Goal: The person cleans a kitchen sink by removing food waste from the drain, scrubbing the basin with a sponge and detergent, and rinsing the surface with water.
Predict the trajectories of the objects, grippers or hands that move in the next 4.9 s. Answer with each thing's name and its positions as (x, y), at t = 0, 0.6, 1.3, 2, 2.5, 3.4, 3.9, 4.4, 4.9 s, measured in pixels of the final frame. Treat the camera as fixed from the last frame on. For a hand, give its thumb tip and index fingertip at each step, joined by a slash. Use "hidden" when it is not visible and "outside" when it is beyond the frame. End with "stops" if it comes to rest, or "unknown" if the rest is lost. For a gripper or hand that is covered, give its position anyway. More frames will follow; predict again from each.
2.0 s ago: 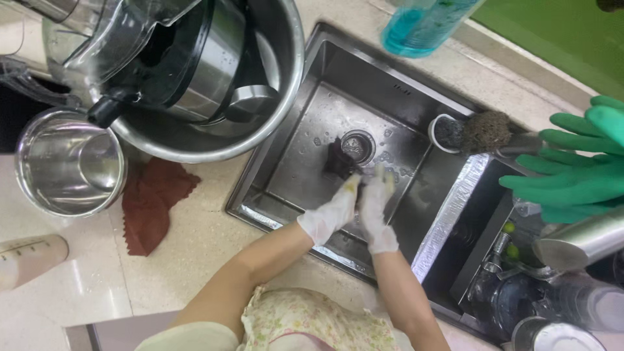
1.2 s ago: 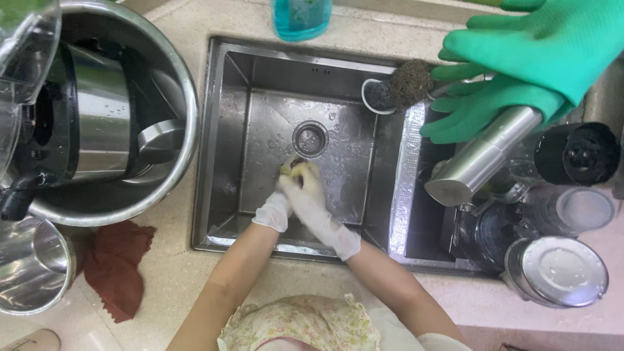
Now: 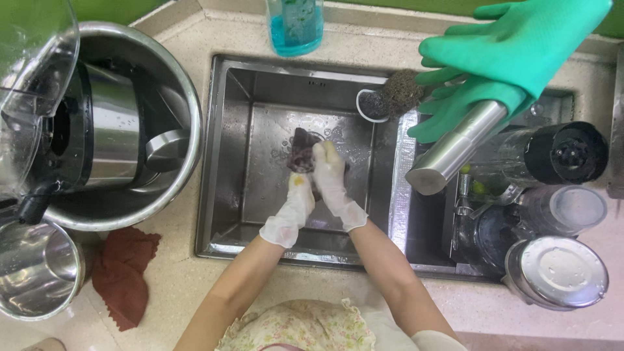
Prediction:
dark brown dishcloth: (303, 154) (312, 191) (314, 189) (308, 183) (301, 181) (298, 164) (307, 173) (306, 181) (310, 185)
left hand: (309, 162)/(317, 158) (301, 159)/(312, 156) (300, 165)/(313, 165) (299, 181)/(314, 178) (300, 172)/(314, 167) (296, 170)/(310, 174) (302, 170)/(307, 163) (302, 167)/(315, 171) (304, 156)/(318, 169)
right hand: (315, 144)/(314, 148) (328, 156)/(324, 155) (319, 149)/(314, 160) (320, 157)/(321, 160) (309, 163)/(305, 171) (299, 177)/(304, 175) (290, 187)/(297, 184) (317, 158)/(315, 162) (314, 154)/(310, 146)

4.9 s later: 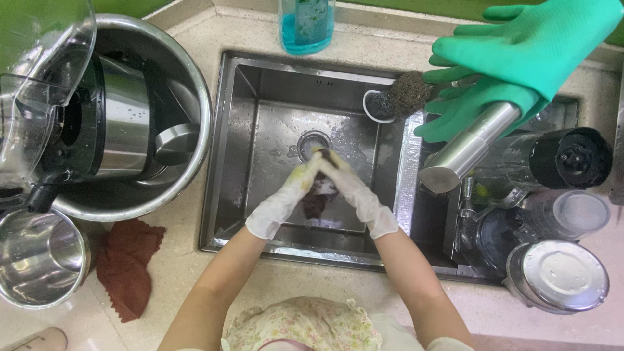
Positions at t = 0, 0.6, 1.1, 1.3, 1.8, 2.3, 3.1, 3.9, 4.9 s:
dark brown dishcloth: (319, 190) (313, 181) (314, 182) (317, 181) (323, 183) (303, 176) (320, 176) (312, 184) (315, 177)
left hand: (315, 161)/(327, 174) (297, 177)/(310, 179) (310, 175)/(322, 176) (303, 170)/(322, 173) (317, 174)/(328, 174) (311, 170)/(321, 169) (305, 169)/(317, 174) (302, 164)/(314, 174) (304, 174)/(316, 174)
right hand: (324, 160)/(321, 151) (310, 186)/(313, 179) (331, 160)/(321, 173) (294, 190)/(301, 193) (325, 167)/(321, 178) (316, 180)/(318, 178) (313, 185)/(318, 185) (299, 182)/(307, 177) (322, 156)/(320, 164)

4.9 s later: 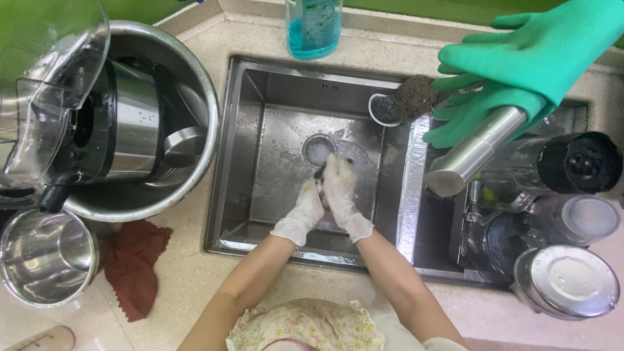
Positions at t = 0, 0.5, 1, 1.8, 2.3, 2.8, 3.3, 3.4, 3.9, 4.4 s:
dark brown dishcloth: (322, 178) (319, 165) (315, 170) (303, 176) (288, 174) (288, 176) (304, 178) (300, 170) (313, 191) (306, 184)
left hand: (311, 175)/(323, 176) (311, 161)/(323, 171) (304, 172)/(301, 165) (291, 163)/(300, 164) (290, 171)/(295, 165) (290, 163)/(297, 166) (295, 161)/(306, 159) (290, 158)/(301, 162) (297, 169)/(307, 165) (291, 158)/(306, 161)
right hand: (330, 158)/(328, 166) (310, 181)/(310, 189) (325, 154)/(323, 152) (391, 152)/(364, 152) (297, 167)/(290, 154) (272, 193)/(281, 187) (291, 161)/(300, 159) (282, 182)/(292, 168) (302, 163)/(302, 166) (324, 164)/(331, 154)

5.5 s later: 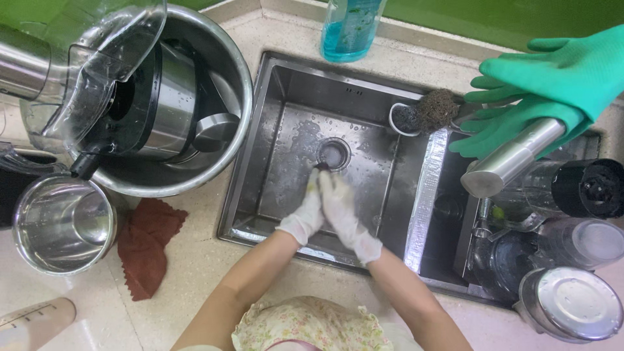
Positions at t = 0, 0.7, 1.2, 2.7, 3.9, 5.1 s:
dark brown dishcloth: (323, 172) (337, 171) (329, 171) (337, 172) (337, 168) (339, 174)
left hand: (317, 170)/(339, 179) (324, 172)/(341, 177) (315, 164)/(332, 169) (330, 168)/(338, 170) (339, 163)/(338, 162) (347, 169)/(335, 159)
right hand: (317, 178)/(321, 179) (322, 172)/(324, 170) (331, 177)/(333, 175) (347, 164)/(340, 174) (347, 165)/(348, 167) (396, 140)/(381, 143)

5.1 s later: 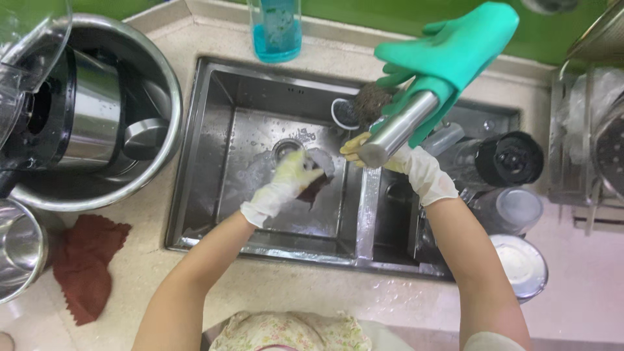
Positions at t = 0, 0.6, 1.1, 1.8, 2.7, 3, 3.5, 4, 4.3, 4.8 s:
dark brown dishcloth: (314, 178) (311, 190) (327, 193) (348, 180) (333, 181) (315, 170) (338, 164) (325, 189) (321, 174) (322, 172)
left hand: (321, 172)/(309, 163) (345, 179)/(349, 166) (336, 184)/(339, 174) (348, 175)/(359, 158) (335, 172)/(342, 172) (332, 195)/(334, 178) (329, 164)/(337, 164) (325, 180)/(327, 177) (305, 163)/(299, 168) (324, 158)/(334, 157)
right hand: (366, 141)/(352, 145) (401, 147)/(391, 118) (330, 160)/(320, 156) (359, 170)/(354, 150) (333, 182)/(332, 184) (353, 164)/(340, 170) (307, 183)/(316, 168) (335, 183)/(331, 175) (338, 166)/(340, 156) (310, 173)/(326, 165)

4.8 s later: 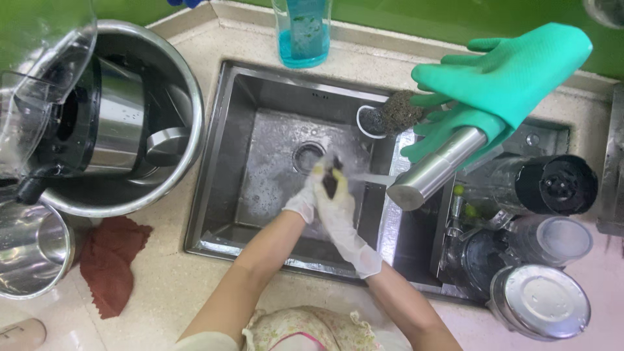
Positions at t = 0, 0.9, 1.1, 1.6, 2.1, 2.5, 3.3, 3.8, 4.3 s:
dark brown dishcloth: (331, 178) (343, 189) (344, 180) (338, 189) (339, 205) (330, 186) (322, 189) (329, 205) (342, 210)
left hand: (335, 163)/(345, 162) (323, 171)/(308, 161) (328, 173)/(342, 178) (329, 181)/(341, 180) (346, 185)/(345, 189) (326, 180)/(340, 183) (327, 194)/(322, 184) (328, 172)/(336, 187) (330, 191)/(349, 210)
right hand: (319, 182)/(336, 173) (361, 170)/(358, 158) (320, 192)/(328, 180) (339, 169)/(346, 169) (353, 169)/(343, 179) (315, 194)/(325, 190) (331, 217)/(338, 187) (319, 223)/(323, 204) (344, 183)/(341, 189)

